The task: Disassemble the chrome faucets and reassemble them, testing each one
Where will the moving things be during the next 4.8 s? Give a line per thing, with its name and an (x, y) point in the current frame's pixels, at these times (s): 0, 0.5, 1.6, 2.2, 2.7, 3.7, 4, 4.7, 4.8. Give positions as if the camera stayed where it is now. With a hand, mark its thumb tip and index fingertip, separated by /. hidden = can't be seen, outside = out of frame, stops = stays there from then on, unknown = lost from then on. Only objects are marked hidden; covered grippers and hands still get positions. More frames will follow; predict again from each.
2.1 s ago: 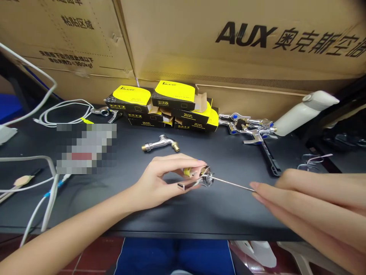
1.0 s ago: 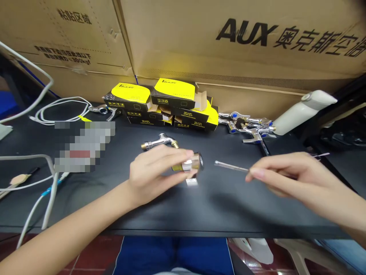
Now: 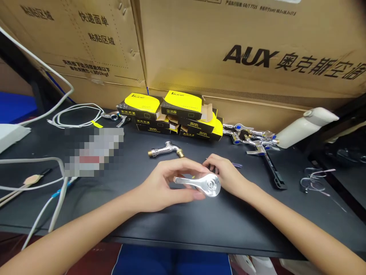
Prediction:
small blue cap: hidden (225, 168) (213, 182) (212, 184) stops
right hand: (205, 172)/(203, 172) (228, 173)/(230, 168) (227, 192)/(217, 194) (225, 195)/(219, 194) (221, 198)/(217, 196) (225, 192)/(216, 191) (224, 193)/(215, 193) (227, 195)/(218, 192) (227, 196)/(220, 194)

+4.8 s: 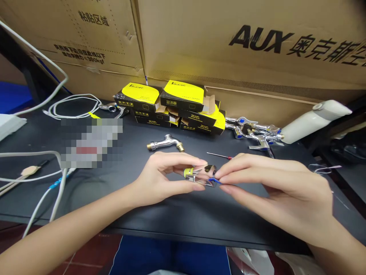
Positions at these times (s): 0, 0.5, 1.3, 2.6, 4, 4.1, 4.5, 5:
chrome faucet lever handle with cartridge: (201, 176) (202, 176) (202, 175) (200, 168) (200, 172) (200, 173) (200, 170) (199, 164)
small blue cap: (214, 180) (215, 180) (217, 179) (212, 169) (211, 174) (212, 175) (212, 170) (210, 164)
left hand: (201, 192)/(209, 168) (202, 192)/(210, 170) (202, 191)/(209, 169) (202, 184)/(203, 169) (200, 188)/(208, 163) (200, 189)/(208, 164) (200, 187)/(207, 163) (200, 183)/(204, 163)
right hand: (229, 191)/(221, 189) (226, 191)/(221, 191) (228, 187)/(224, 184) (229, 168)/(225, 165) (225, 184)/(216, 184) (225, 184)/(219, 182) (224, 180)/(216, 176) (224, 178)/(215, 168)

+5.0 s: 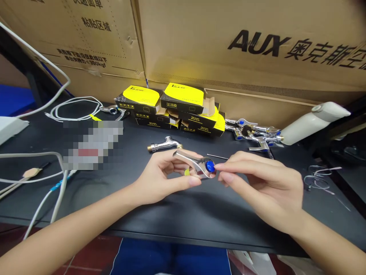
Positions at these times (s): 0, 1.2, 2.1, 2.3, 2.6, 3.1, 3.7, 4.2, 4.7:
chrome faucet lever handle with cartridge: (198, 166) (199, 161) (201, 174) (201, 175) (201, 174) (223, 149) (225, 150) (215, 167) (216, 167)
chrome faucet body: (165, 144) (165, 144) (165, 144) (165, 144) (165, 144) (170, 145) (182, 150) (195, 165) (201, 166)
small blue cap: (210, 166) (207, 161) (211, 174) (211, 174) (211, 174) hidden hidden hidden hidden
brass faucet nozzle: (180, 147) (180, 147) (180, 147) (180, 147) (180, 147) (179, 149) (173, 130) (185, 144) (183, 151)
left hand: (200, 185)/(204, 165) (200, 177)/(206, 164) (200, 188)/(205, 167) (202, 188)/(204, 166) (200, 188)/(203, 166) (183, 156)/(182, 139) (186, 142)/(191, 145) (201, 162)/(204, 162) (205, 167)/(206, 160)
right hand: (224, 180)/(215, 170) (231, 172)/(216, 161) (218, 182)/(212, 168) (219, 179)/(213, 168) (218, 183)/(211, 168) (229, 151)/(222, 144) (230, 154)/(226, 147) (221, 176)/(218, 160) (219, 169)/(216, 173)

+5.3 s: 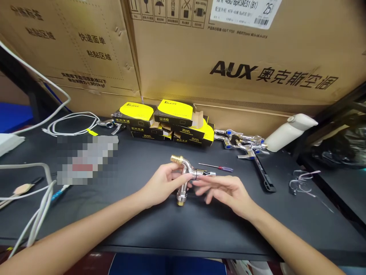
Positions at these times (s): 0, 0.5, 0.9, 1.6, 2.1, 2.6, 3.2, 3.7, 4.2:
chrome faucet lever handle with cartridge: (201, 175) (202, 183) (199, 178) (191, 171) (172, 164) (177, 169) (193, 186) (194, 187) (193, 179)
chrome faucet body: (186, 176) (186, 185) (182, 179) (176, 171) (160, 168) (162, 177) (178, 182) (178, 180) (177, 176)
small blue cap: hidden hidden hidden hidden hidden (183, 166) (197, 186) (198, 185) hidden
black utility knife: (263, 173) (263, 173) (263, 173) (263, 173) (264, 172) (230, 211) (221, 208) (221, 210) (219, 203)
brass faucet nozzle: (176, 159) (179, 164) (177, 157) (167, 153) (153, 152) (155, 156) (172, 162) (171, 163) (168, 161)
left hand: (194, 175)/(194, 173) (196, 181)/(196, 182) (192, 173)/(192, 175) (186, 161)/(187, 163) (176, 153)/(177, 155) (182, 165)/(179, 159) (194, 184)/(190, 176) (196, 185)/(191, 179) (195, 177)/(189, 172)
right hand: (211, 196)/(199, 177) (202, 188)/(197, 176) (201, 190)/(199, 174) (224, 159)/(216, 158) (258, 169)/(265, 172) (221, 207)/(221, 180) (212, 197)/(210, 184) (213, 199)/(210, 187) (208, 191)/(206, 180)

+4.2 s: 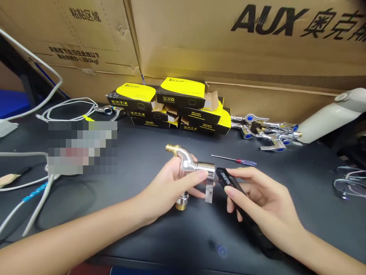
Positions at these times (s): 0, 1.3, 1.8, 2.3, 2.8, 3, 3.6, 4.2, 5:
chrome faucet lever handle with cartridge: (207, 175) (176, 145) (175, 146) (174, 146) (181, 148) (184, 150) (178, 145) (170, 141) (158, 133)
chrome faucet body: (186, 170) (162, 151) (159, 151) (160, 151) (165, 154) (167, 155) (179, 151) (183, 157) (164, 139)
brass faucet nozzle: (172, 148) (142, 138) (140, 139) (139, 138) (145, 135) (148, 134) (196, 164) (206, 163) (182, 121)
left hand: (210, 172)/(201, 165) (178, 138)/(178, 138) (176, 139)/(178, 139) (177, 139)/(178, 139) (174, 138)/(180, 141) (174, 137)/(179, 143) (185, 159)/(196, 155) (184, 153)/(182, 144) (159, 123)/(160, 129)
right hand: (229, 192)/(225, 176) (199, 178)/(195, 181) outside unknown

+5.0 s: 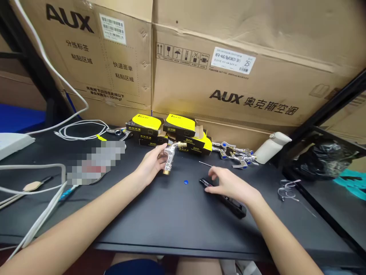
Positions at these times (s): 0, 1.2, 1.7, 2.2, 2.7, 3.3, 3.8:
chrome faucet lever handle with cartridge: (166, 151) (183, 171) (179, 166) (172, 159) (165, 152) (190, 167) (195, 172)
chrome faucet body: (170, 156) (193, 183) (188, 175) (173, 154) (176, 155) (185, 159) (183, 167)
black utility knife: (223, 198) (243, 189) stops
brass faucet nozzle: (182, 144) (212, 177) (204, 168) (208, 165) (203, 165) hidden hidden
left hand: (168, 145)/(167, 149) (199, 180)/(193, 176) (195, 175)/(188, 170) (173, 149)/(174, 150) (175, 156)/(175, 155) (182, 164)/(191, 156) (190, 167)/(195, 159)
right hand: (208, 184)/(210, 178) (200, 174)/(209, 181) (203, 167)/(198, 172) (204, 168)/(204, 163) (202, 168)/(201, 165) (208, 162)/(195, 173) (195, 179)/(193, 169)

